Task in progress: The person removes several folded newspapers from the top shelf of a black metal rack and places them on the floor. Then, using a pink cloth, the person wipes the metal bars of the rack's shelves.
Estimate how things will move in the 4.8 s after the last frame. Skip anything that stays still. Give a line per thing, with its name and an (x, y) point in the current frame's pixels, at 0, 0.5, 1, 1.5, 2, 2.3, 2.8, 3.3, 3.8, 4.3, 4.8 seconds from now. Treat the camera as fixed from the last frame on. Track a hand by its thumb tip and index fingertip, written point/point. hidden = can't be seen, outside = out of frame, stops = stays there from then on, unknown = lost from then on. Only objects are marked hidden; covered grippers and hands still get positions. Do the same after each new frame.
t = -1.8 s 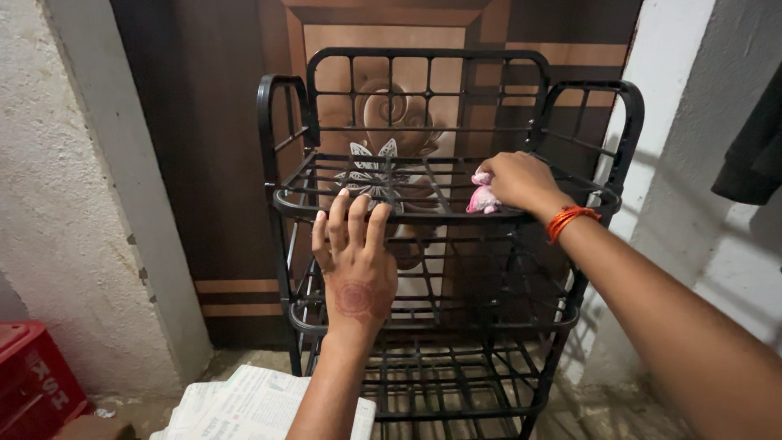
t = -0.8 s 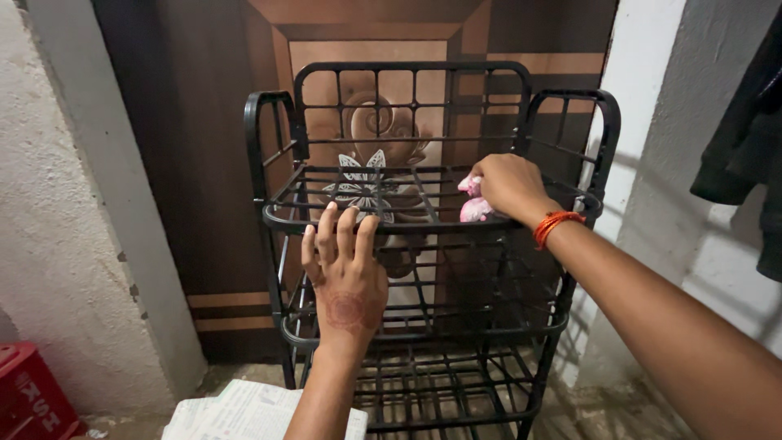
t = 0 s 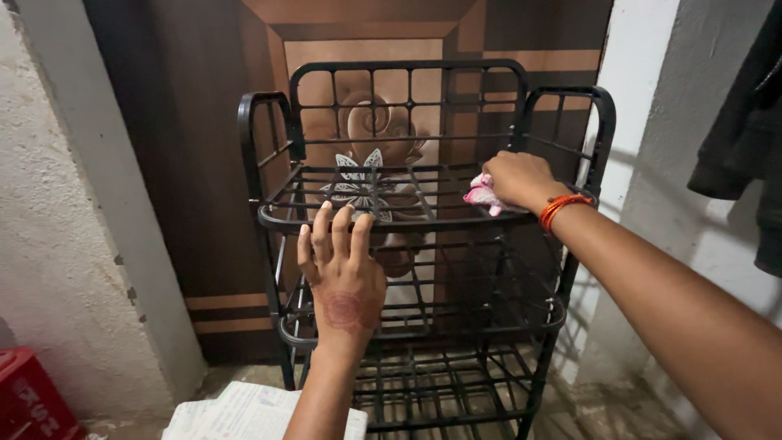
pink cloth: (484, 194) (490, 191) (502, 184) (526, 187) (526, 194) (527, 201) (490, 206) (392, 201) (378, 209) (405, 218) (407, 215)
right hand: (483, 189)/(486, 182) (503, 183)/(491, 177) (515, 183)/(511, 174) (549, 191)/(555, 189) (548, 172)/(553, 179) (539, 174)/(548, 188) (499, 177)/(497, 195) (400, 208)/(394, 208) (381, 221)/(382, 207) (402, 204)/(400, 195) (412, 204)/(400, 182)

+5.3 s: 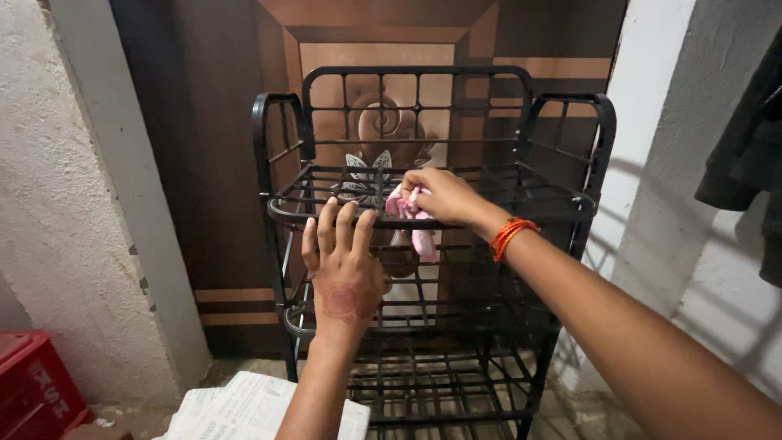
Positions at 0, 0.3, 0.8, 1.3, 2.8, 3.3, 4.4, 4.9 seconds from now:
pink cloth: (413, 216) (412, 213) (409, 207) (412, 201) (415, 202) stops
right hand: (417, 199)/(411, 197) (418, 195)/(408, 193) (424, 189)/(410, 183) (426, 189)/(416, 182) (419, 191)/(421, 186) (422, 195)/(424, 192) (432, 192)/(418, 189) (430, 189)/(426, 193)

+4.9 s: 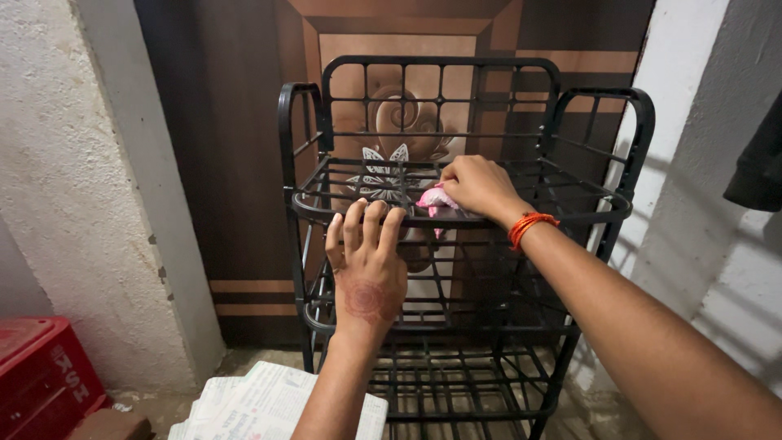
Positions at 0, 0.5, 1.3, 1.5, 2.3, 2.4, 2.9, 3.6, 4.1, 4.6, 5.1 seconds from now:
right hand: (451, 185)/(446, 189) (460, 181)/(453, 181) (453, 186)/(457, 182) (462, 184)/(463, 185) (447, 185)/(441, 176) (446, 185)/(442, 178) (448, 187)/(448, 186) (435, 194)/(451, 191) (440, 194)/(455, 193) (447, 191)/(453, 192) (440, 189)/(444, 188)

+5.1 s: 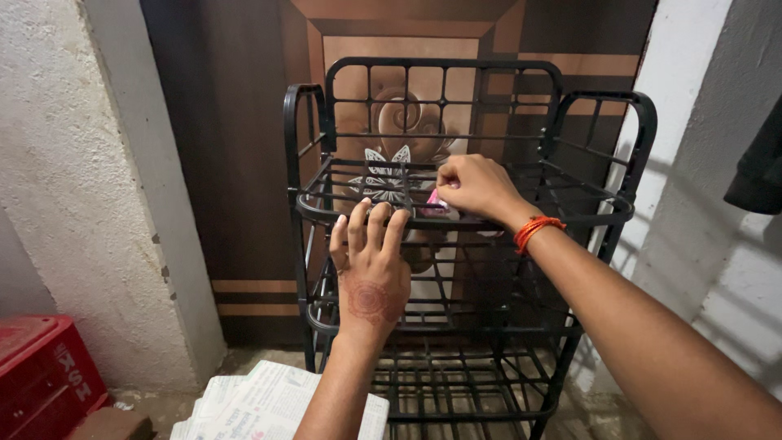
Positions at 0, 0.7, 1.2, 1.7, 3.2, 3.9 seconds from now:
right hand: (442, 191)/(445, 190) (440, 188)/(446, 191) (458, 182)/(453, 183) (441, 193)/(445, 193) (444, 174)/(447, 182) (443, 185)/(447, 191)

